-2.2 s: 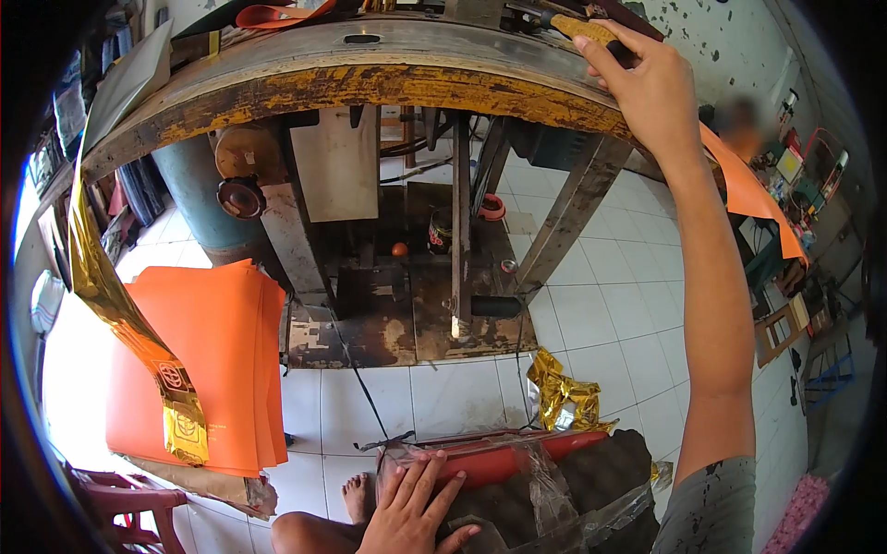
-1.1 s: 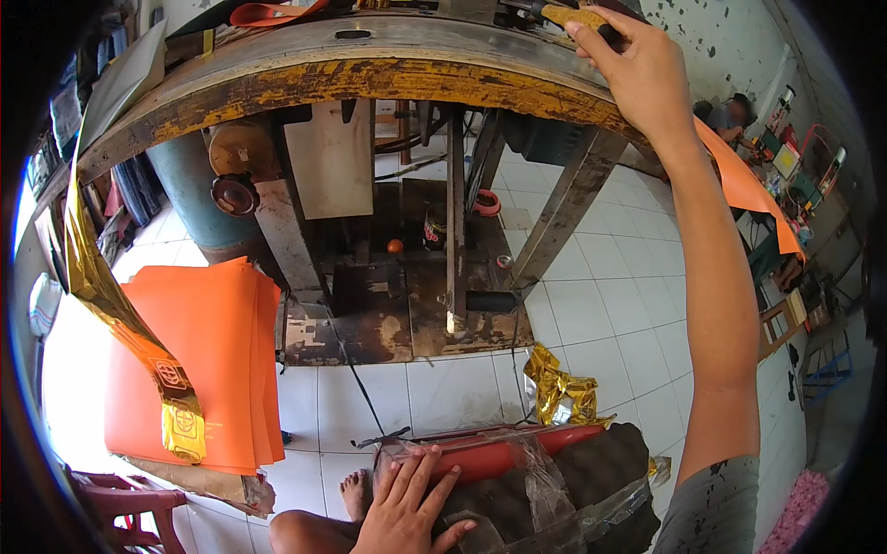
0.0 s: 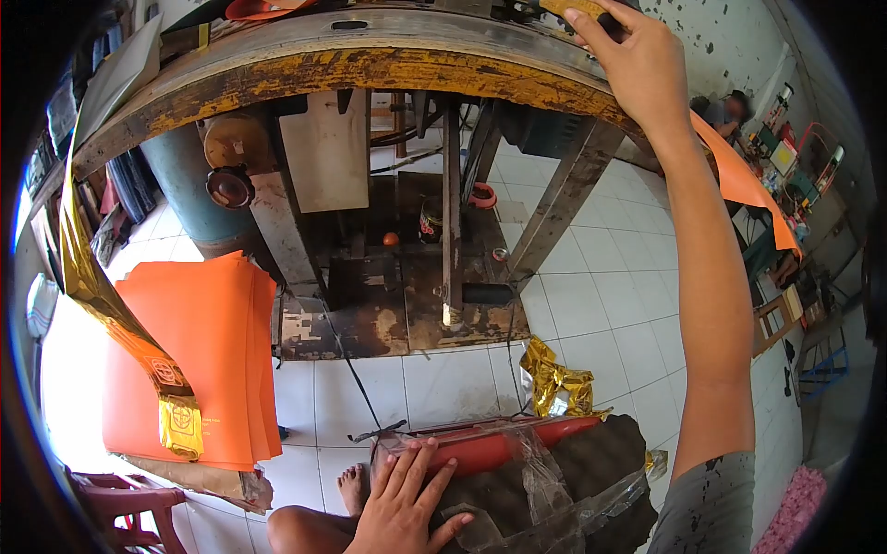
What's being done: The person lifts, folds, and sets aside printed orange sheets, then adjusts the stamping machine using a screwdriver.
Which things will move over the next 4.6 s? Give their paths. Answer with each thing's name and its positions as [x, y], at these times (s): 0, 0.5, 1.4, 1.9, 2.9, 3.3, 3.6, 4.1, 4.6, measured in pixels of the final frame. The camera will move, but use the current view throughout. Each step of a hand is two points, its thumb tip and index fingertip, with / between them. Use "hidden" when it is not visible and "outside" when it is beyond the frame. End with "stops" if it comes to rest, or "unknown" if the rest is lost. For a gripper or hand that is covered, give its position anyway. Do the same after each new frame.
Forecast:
yellow-handled screwdriver: [546, 3] outside [571, 22] [609, 36] stops
right hand: [579, 12]/outside [578, 6]/outside [595, 25]/[608, 16] [649, 44]/[641, 49] [650, 51]/[638, 52] stops

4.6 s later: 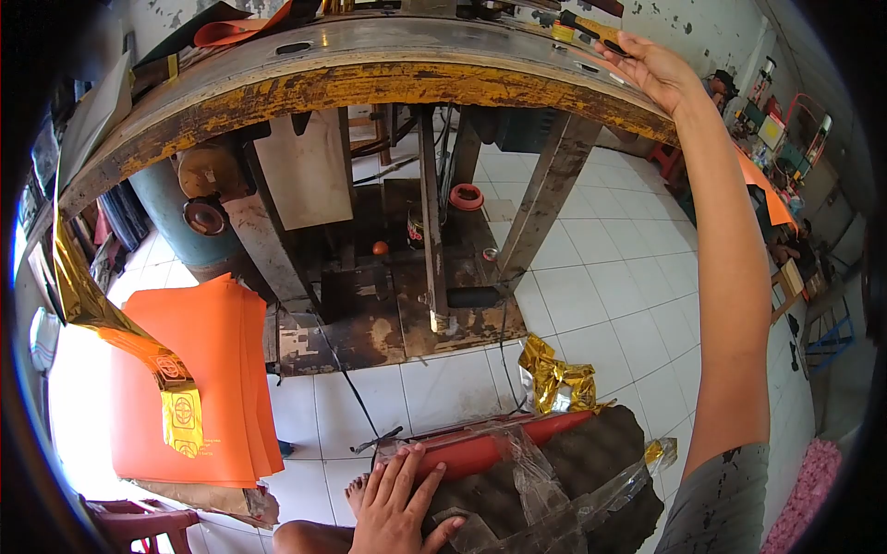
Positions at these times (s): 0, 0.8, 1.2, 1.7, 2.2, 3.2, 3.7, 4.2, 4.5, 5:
yellow-handled screwdriver: [574, 21] [574, 21] [571, 31] outside [512, 1] outside [480, 0] stops
right hand: [619, 33]/[607, 34] [620, 33]/[609, 33] [617, 33]/[609, 34] [556, 3]/[561, 6] [549, 7]/outside [545, 8]/outside [510, 16]/outside [508, 14]/outside [504, 7]/outside [503, 9]/outside

